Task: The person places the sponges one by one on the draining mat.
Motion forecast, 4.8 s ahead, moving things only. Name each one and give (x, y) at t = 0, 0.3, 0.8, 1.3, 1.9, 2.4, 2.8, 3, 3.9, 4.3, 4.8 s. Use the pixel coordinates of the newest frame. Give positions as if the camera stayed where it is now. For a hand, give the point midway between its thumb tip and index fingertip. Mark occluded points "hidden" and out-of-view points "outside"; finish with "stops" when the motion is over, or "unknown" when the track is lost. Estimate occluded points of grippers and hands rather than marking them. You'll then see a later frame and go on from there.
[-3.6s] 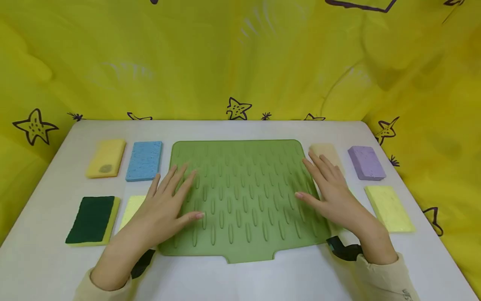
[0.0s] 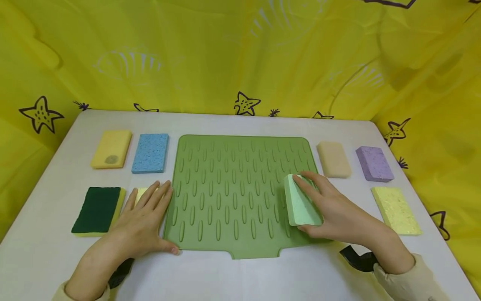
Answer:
mint green sponge: (304, 200) (289, 201) (271, 204) (253, 205) (232, 210) (215, 215) (204, 216) (199, 213) (186, 215) stops
right hand: (301, 201) (286, 202) (267, 206) (247, 208) (226, 212) (209, 217) (198, 218) (194, 217) (186, 219) (185, 220) (190, 218)

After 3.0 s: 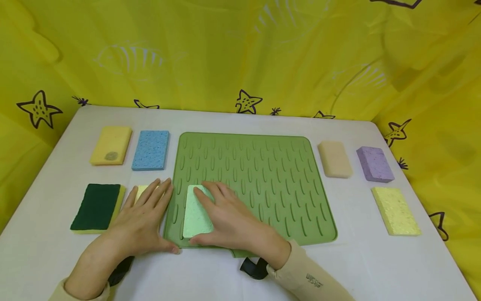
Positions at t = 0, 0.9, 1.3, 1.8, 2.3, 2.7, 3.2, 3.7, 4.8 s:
mint green sponge: (200, 212) (188, 213) (189, 215) (191, 215) (198, 214) stops
right hand: (195, 216) (187, 218) (186, 219) (191, 216) (231, 194) (262, 185) (289, 176) (309, 168) (322, 166)

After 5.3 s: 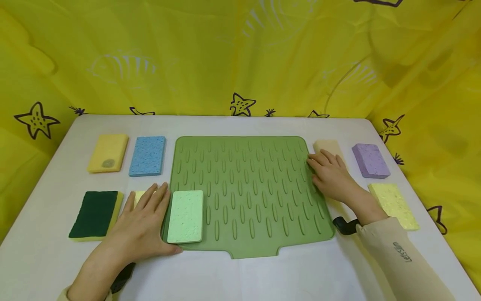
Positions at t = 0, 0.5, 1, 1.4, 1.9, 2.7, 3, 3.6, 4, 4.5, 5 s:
beige sponge: (329, 156) (329, 156) (329, 156) (329, 156) (329, 156) (329, 156) (329, 156) (331, 156) (332, 156) (333, 154) (313, 164)
green silicone draining mat: (244, 189) (244, 185) (243, 181) (243, 180) stops
left hand: (179, 219) (180, 214) (181, 210) stops
right hand: (314, 168) (313, 164) (308, 160) (305, 155) (303, 150) (306, 149) (321, 153) (326, 156) (327, 156) (327, 154) (309, 162)

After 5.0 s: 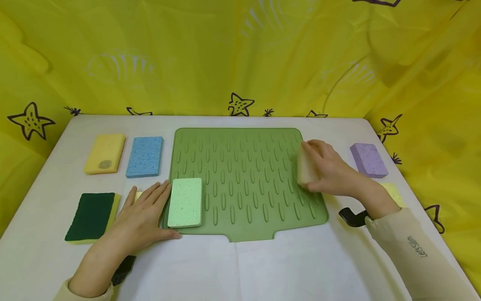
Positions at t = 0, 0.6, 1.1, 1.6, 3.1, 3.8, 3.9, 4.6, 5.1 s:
beige sponge: (312, 165) (287, 177) (271, 184) (266, 187) (249, 197) (233, 200) stops
right hand: (307, 162) (282, 177) (266, 184) (261, 187) (243, 196) (224, 200) (223, 201) (221, 202) (243, 184)

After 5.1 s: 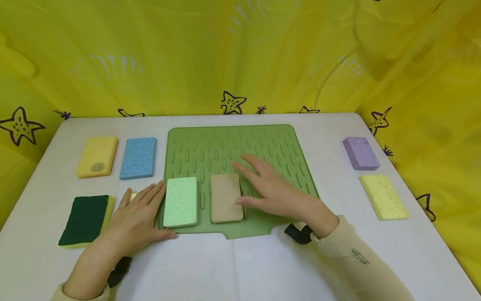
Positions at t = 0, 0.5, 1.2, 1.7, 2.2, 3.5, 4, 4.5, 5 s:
pale yellow speckled sponge: (383, 196) (383, 196) (383, 196) (383, 196) (383, 196) (384, 197) (382, 196) (372, 190) (356, 184)
right hand: (238, 181) (273, 175) (314, 170) (335, 175) (350, 178) (369, 187) (370, 188) (361, 181) (348, 176)

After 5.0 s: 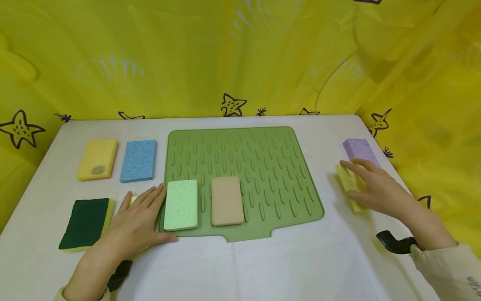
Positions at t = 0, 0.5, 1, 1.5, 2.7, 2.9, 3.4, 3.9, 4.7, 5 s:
pale yellow speckled sponge: (357, 186) (334, 189) (313, 190) (292, 193) (267, 197) stops
right hand: (348, 178) (327, 179) (308, 179) (287, 182) (257, 188) (257, 188) (264, 177) (298, 162) (337, 158) (349, 154)

